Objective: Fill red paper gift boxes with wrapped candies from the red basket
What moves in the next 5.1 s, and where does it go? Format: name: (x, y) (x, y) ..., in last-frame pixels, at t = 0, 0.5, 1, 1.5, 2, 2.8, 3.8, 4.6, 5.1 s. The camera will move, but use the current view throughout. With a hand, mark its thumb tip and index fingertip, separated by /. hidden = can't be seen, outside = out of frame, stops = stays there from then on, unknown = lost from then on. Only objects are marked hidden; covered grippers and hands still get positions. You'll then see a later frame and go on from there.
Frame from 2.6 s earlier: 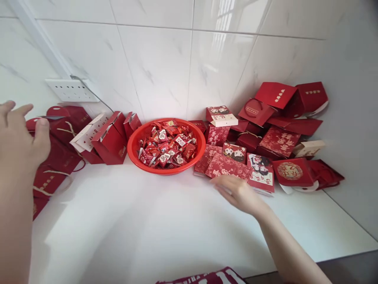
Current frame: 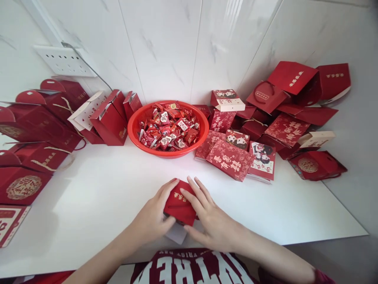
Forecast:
red gift box with gold emblem and cord handles: (180, 205) (175, 189) (181, 190) (184, 191) (184, 191) (183, 192) (183, 188) (177, 180) (175, 180)
left hand: (170, 213)/(178, 182) (162, 174)/(166, 165) (167, 177)/(160, 178) (172, 180)/(163, 187) (169, 180)/(166, 187) (173, 179)/(177, 175) (182, 221)/(177, 164) (176, 199)/(174, 163) (176, 199)/(174, 163)
right hand: (187, 233)/(181, 192) (192, 185)/(182, 177) (198, 184)/(204, 193) (196, 181)/(199, 181) (196, 193)/(188, 189) (189, 174)/(186, 174) (186, 208)/(191, 162) (192, 172)/(185, 165) (188, 138)/(187, 128)

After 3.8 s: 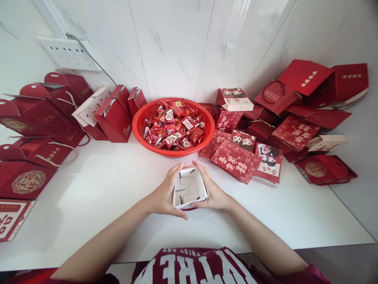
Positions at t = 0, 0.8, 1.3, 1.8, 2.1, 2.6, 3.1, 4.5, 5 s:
red gift box with gold emblem and cord handles: (190, 189) (183, 180) stops
red candy packet with gold print: hidden hidden hidden (186, 131) (183, 171) (178, 178) (176, 183) (173, 176) (173, 176)
dark red candy packet with white characters: hidden hidden hidden hidden hidden hidden hidden (184, 130) (185, 170)
left hand: (187, 222)/(183, 164) (181, 199)/(179, 162) (181, 199)/(179, 162) (181, 197)/(180, 162) (182, 197)/(180, 162) (183, 197)/(179, 161) stops
right hand: (191, 208)/(197, 162) (199, 173)/(191, 164) (193, 136)/(192, 126) (194, 129)/(194, 131) (193, 163)/(193, 165) (187, 172)/(182, 174) (182, 184)/(184, 188) (181, 131)/(180, 126) (188, 159)/(185, 161)

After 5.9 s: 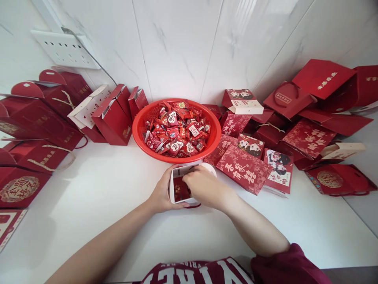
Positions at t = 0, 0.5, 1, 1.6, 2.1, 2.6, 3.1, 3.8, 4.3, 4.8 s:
red gift box with gold emblem and cord handles: (186, 185) (184, 184) (186, 184) (186, 185) (187, 186) (186, 186) (189, 195) (194, 204) (191, 204) (160, 204)
small orange-red wrapped candy: hidden hidden hidden (187, 128) (194, 173) (184, 178) (184, 184) hidden hidden hidden
left hand: (189, 208)/(180, 166) (186, 206)/(178, 166) (186, 207)/(178, 165) (185, 205)/(178, 165) (187, 205)/(181, 166) (188, 206)/(181, 166) (157, 172)/(166, 164) (177, 217)/(185, 190) (178, 196)/(180, 187) (166, 191)/(166, 176)
right hand: (191, 187)/(191, 189) (181, 198)/(178, 193) (182, 133)/(175, 136) (186, 129)/(184, 127) (197, 177)/(191, 177) (195, 166)/(191, 169) (237, 176)/(229, 171) (203, 206)/(203, 178) (205, 224)/(198, 205) (173, 254)/(159, 234)

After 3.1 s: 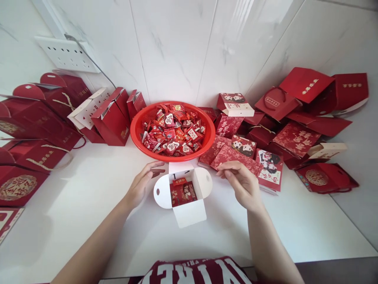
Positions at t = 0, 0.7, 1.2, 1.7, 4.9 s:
red gift box with gold emblem and cord handles: (184, 192) (189, 200) (186, 200) (156, 201) (8, 145)
left hand: (154, 170)/(163, 163) (172, 211)/(180, 186) (173, 192)/(176, 184) (162, 188)/(162, 174) unknown
right hand: (227, 172)/(220, 168) (197, 201)/(198, 175) (198, 218)/(192, 200) (168, 247)/(155, 228) unknown

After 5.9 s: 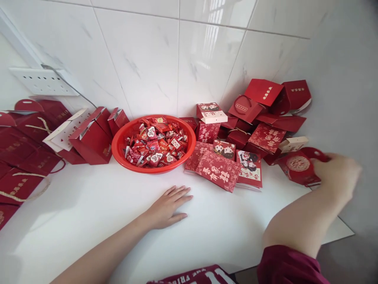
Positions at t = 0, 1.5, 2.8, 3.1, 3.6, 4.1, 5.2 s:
red gift box with gold emblem and cord handles: (301, 166) (172, 207) (176, 198) (176, 198) (177, 210) (176, 202) (171, 191)
left hand: (187, 217)/(194, 198) (166, 207)/(165, 207) (171, 221)/(161, 211) (170, 227)/(158, 220) (174, 229)/(170, 198) (177, 227)/(163, 176) (170, 205)/(161, 176)
right hand: (309, 157)/(317, 160) (175, 226)/(178, 218) (182, 193)/(197, 198) (182, 194)/(187, 194) (176, 196)/(168, 188) (188, 174)/(174, 184) (154, 155)/(156, 150)

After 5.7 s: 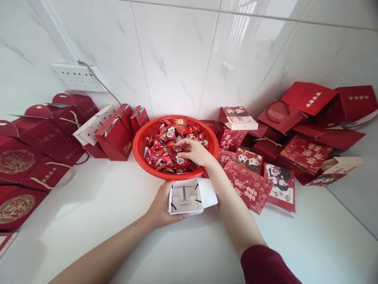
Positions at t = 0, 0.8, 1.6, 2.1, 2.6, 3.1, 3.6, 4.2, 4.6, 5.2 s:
dark red wrapped candy: hidden (189, 140) (188, 178) (187, 203) (183, 207) (183, 205) (183, 203) (182, 207) (184, 208) (184, 195)
left hand: (189, 215)/(181, 180) (187, 216)/(181, 181) (187, 217)/(180, 181) (188, 220)/(182, 181) (188, 221)/(184, 181) stops
right hand: (178, 155)/(175, 145) (182, 146)/(181, 137) (185, 193)/(180, 195) (192, 200)/(187, 200) (189, 205)/(186, 209) (190, 207)/(190, 212) (187, 211)/(192, 216) (191, 209)/(191, 214) (190, 207)/(192, 211) (191, 205)/(195, 210)

